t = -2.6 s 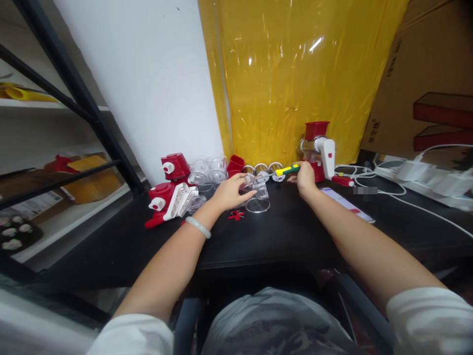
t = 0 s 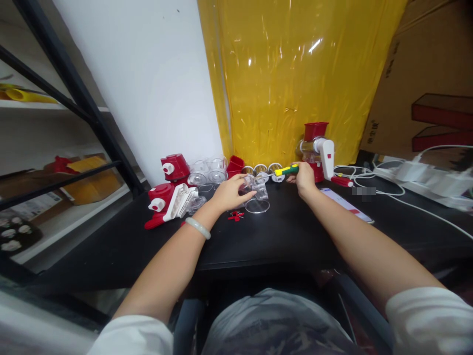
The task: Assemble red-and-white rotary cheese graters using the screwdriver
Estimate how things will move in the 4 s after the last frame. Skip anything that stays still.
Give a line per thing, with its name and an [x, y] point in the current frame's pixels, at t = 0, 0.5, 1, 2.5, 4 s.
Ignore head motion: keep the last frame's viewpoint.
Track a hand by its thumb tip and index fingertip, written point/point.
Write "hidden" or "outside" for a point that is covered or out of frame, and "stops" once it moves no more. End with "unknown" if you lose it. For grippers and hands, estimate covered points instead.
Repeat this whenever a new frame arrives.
left hand: [256, 193]/[248, 189] [256, 193]/[248, 189] [256, 193]/[248, 189] [248, 184]/[242, 180] [246, 183]/[249, 176]

